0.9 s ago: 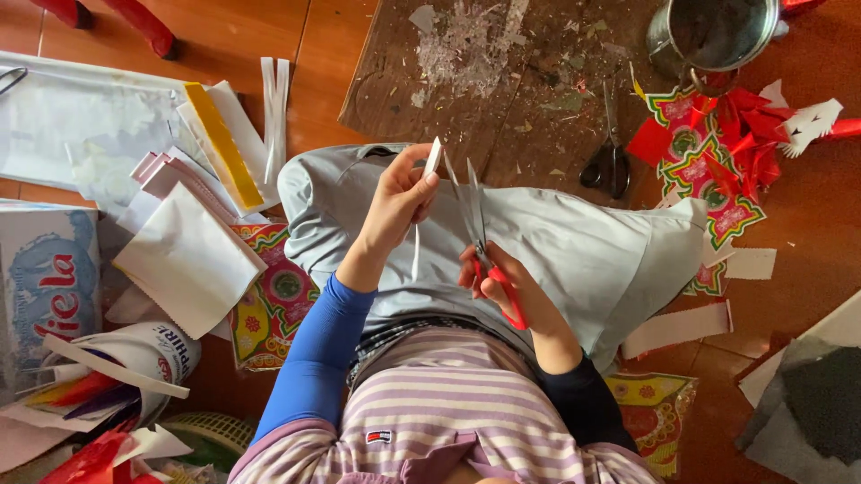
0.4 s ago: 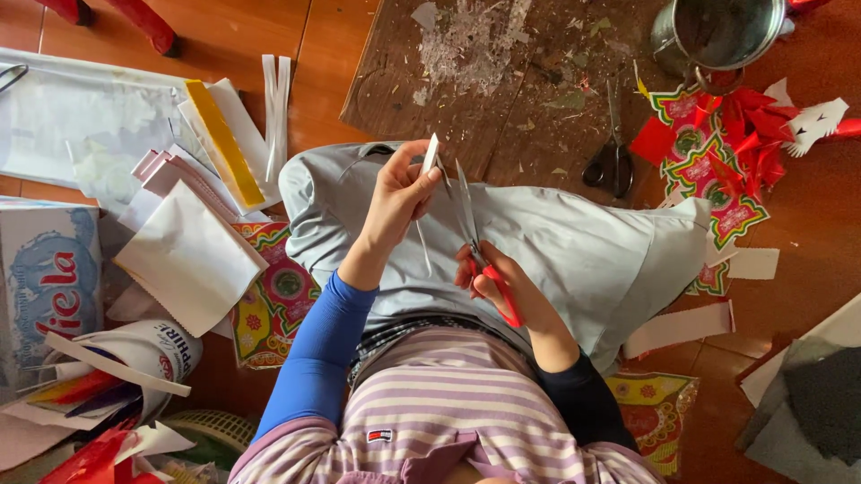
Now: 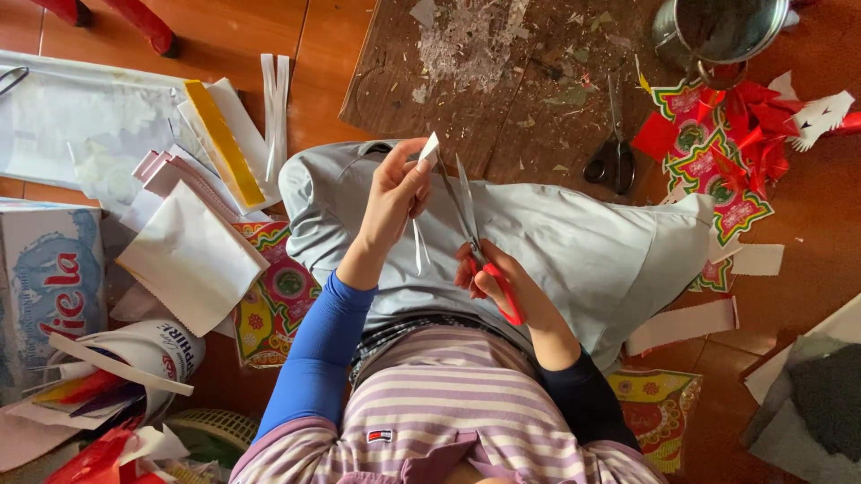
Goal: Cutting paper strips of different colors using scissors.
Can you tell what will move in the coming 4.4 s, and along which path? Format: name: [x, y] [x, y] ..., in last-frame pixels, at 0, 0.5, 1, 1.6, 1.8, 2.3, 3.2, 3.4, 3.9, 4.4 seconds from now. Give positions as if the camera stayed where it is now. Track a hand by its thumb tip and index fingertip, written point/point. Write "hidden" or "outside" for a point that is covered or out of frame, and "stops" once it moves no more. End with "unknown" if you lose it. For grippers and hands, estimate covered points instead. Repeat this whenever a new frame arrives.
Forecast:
red-handled scissors: [478, 253] [476, 251] [474, 250] [473, 250] [474, 250] [472, 251] [493, 239] [494, 228] [605, 166] [460, 229]
folded white paper strip: [416, 199] [415, 196] [413, 194] [413, 193] [413, 192] [412, 195] [464, 207] [466, 199] [491, 199] [415, 88]
left hand: [426, 162]/[434, 146] [428, 162]/[434, 145] [430, 166]/[432, 149] [429, 166]/[430, 148] [426, 165]/[430, 148] [418, 157]/[432, 154] [459, 202]/[453, 201] [465, 202]/[463, 200] [442, 226]/[444, 219] [408, 81]/[429, 84]
right hand: [481, 276]/[459, 259] [482, 277]/[457, 262] [483, 277]/[455, 261] [485, 275]/[456, 262] [485, 276]/[456, 263] [484, 275]/[453, 263] [535, 262]/[465, 260] [538, 246]/[474, 251] [543, 188]/[565, 167] [447, 256]/[447, 236]

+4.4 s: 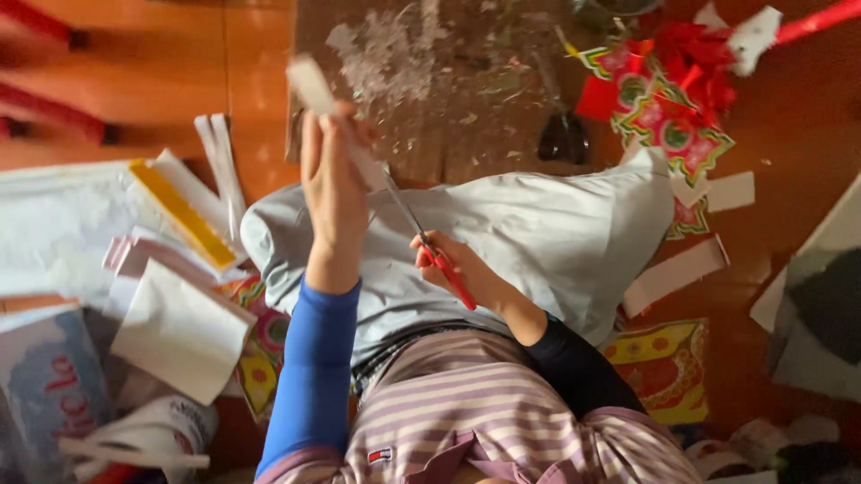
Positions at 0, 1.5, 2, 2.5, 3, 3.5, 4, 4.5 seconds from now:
red-handled scissors: [425, 242] [433, 247] [433, 237] [435, 225] [436, 218] [422, 220] [416, 236] [409, 234]
folded white paper strip: [338, 124] [364, 187] [374, 191] [409, 193] [414, 186] [369, 99] [330, 121] [330, 126]
left hand: [329, 120]/[351, 117] [317, 137]/[347, 142] [335, 147]/[362, 146] [389, 163]/[390, 166] [420, 203]/[424, 198] [345, 146]/[371, 162] [332, 129]/[358, 138] [327, 134]/[354, 147]
right hand: [419, 272]/[415, 252] [422, 269]/[436, 257] [420, 262]/[424, 247] [420, 247]/[420, 227] [424, 232]/[420, 214] [431, 226]/[411, 230] [409, 267]/[408, 246] [404, 262]/[404, 241]

